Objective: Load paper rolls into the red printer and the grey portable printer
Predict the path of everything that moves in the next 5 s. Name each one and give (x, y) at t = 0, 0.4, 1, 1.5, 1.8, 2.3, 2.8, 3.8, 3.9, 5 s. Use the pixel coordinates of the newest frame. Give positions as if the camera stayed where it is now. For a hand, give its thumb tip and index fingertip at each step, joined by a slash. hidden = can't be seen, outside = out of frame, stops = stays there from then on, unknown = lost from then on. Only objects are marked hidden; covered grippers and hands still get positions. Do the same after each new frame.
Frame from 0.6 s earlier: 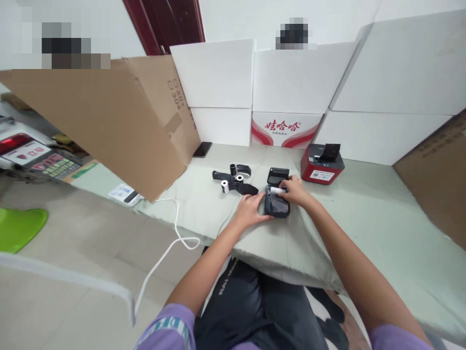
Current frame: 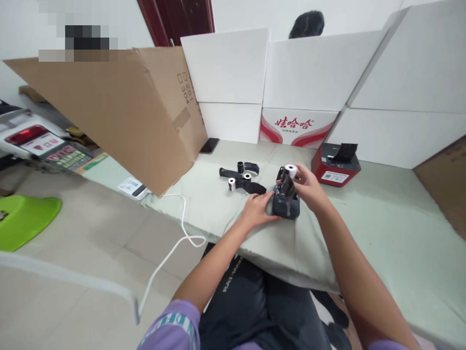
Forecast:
grey portable printer: (286, 202) (288, 198) (290, 192) (288, 190) (285, 203) (286, 188) (286, 199) (287, 200) (286, 201) hidden
white paper roll with dark tail: (291, 172) (233, 187) (228, 194) stops
black-wrapped paper roll: (247, 179) (247, 179) (247, 175) (249, 174) (267, 166) (287, 210) (287, 187) hidden hidden hidden
right hand: (283, 181)/(285, 168) (234, 192)/(227, 186) (246, 175)/(240, 171) (247, 176)/(243, 172) (266, 171)/(259, 163) (289, 222)/(274, 208) (287, 188)/(282, 182) (292, 184)/(292, 178) (290, 191)/(288, 181) unknown

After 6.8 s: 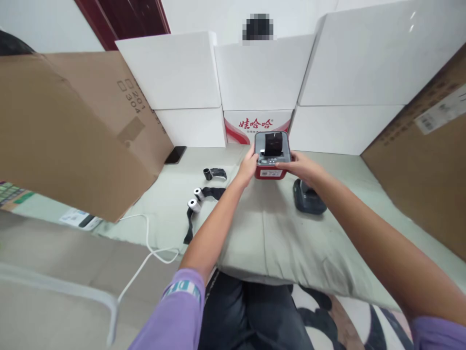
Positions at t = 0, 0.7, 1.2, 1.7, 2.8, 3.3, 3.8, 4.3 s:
red printer: (272, 157) (260, 201) (261, 197) stops
thin paper roll with mottled black tail: hidden hidden hidden (260, 192) (260, 193) (260, 190) (261, 192) (199, 165)
left hand: (254, 157)/(254, 141) (244, 199)/(245, 185) (243, 196)/(245, 181) (245, 197)/(246, 180) (255, 178)/(261, 192) (257, 181)/(262, 184) (256, 194)/(260, 193) (204, 172)/(200, 155)
right hand: (274, 167)/(275, 157) (273, 196)/(272, 193) (279, 177)/(271, 179) unknown

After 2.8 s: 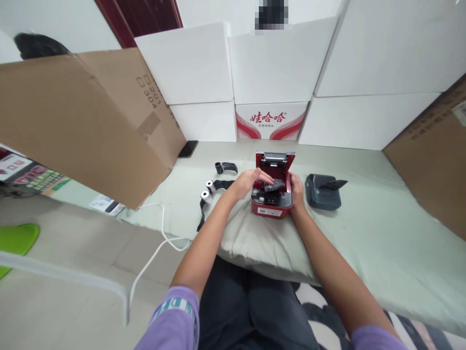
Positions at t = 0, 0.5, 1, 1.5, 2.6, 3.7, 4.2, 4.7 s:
white paper roll with dark tail: (210, 187) (210, 187) (210, 187) (210, 187) (211, 186) (243, 168) (271, 183) (271, 182)
thin paper roll with mottled black tail: (272, 186) (272, 184) (272, 186) (212, 158) (218, 175) stops
left hand: (267, 171)/(273, 185) (269, 175)/(274, 178) (267, 187)/(271, 187) (217, 164)/(213, 148) (218, 172)/(217, 168) (244, 166)/(247, 158) (276, 185)/(279, 181) (276, 184)/(278, 182)

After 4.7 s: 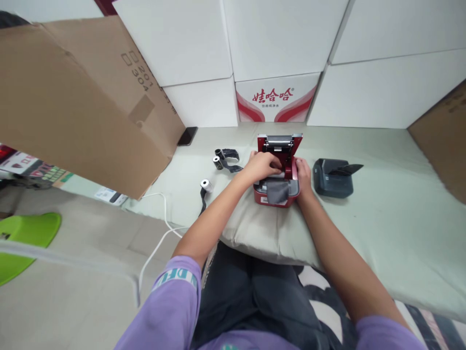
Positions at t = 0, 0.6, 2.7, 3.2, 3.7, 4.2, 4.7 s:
grey portable printer: (333, 179) (333, 179) (333, 179) (327, 179) (271, 189) stops
red printer: (277, 179) (278, 179) (312, 137) (308, 138) stops
left hand: (280, 171)/(282, 168) (273, 196)/(278, 189) (309, 156)/(286, 133) (314, 196)/(315, 165) (261, 208)/(260, 178) stops
right hand: (297, 157)/(291, 161) (303, 152)/(293, 151) (329, 127)/(328, 129) (351, 161)/(338, 159) (285, 174)/(282, 168) (289, 161)/(287, 158) (292, 161)/(289, 160)

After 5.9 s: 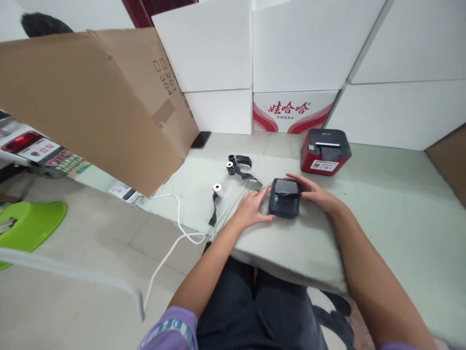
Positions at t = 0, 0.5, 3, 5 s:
black-wrapped paper roll: hidden (287, 189) (224, 158) (229, 181)
thin paper roll with mottled black tail: (230, 168) (230, 168) hidden (275, 163)
left hand: (275, 218)/(270, 186) (274, 218)/(272, 186) (271, 209)/(272, 189) (275, 215)/(271, 188)
right hand: (297, 195)/(288, 177) (294, 176)/(302, 180) (221, 165)/(221, 153) (286, 171)/(290, 163)

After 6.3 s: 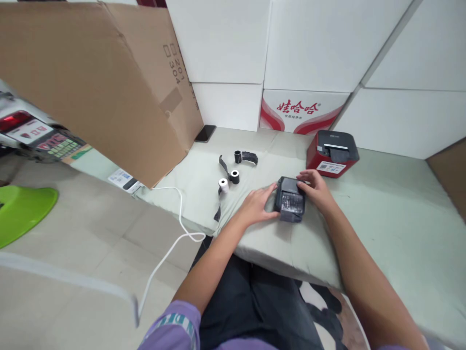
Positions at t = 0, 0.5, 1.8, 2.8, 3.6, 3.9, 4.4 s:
grey portable printer: (290, 198) (290, 200) (290, 196) (344, 198) stops
red printer: (332, 155) (332, 155) (332, 155) (332, 155) (320, 150) (293, 182) (285, 189)
left hand: (277, 213)/(278, 182) (279, 215)/(286, 187) (279, 214)/(280, 182) (278, 199)/(275, 180) (303, 148)/(304, 150) (272, 179)/(273, 175) (265, 187)/(265, 182)
right hand: (297, 181)/(301, 175) (293, 187)/(291, 177) unknown

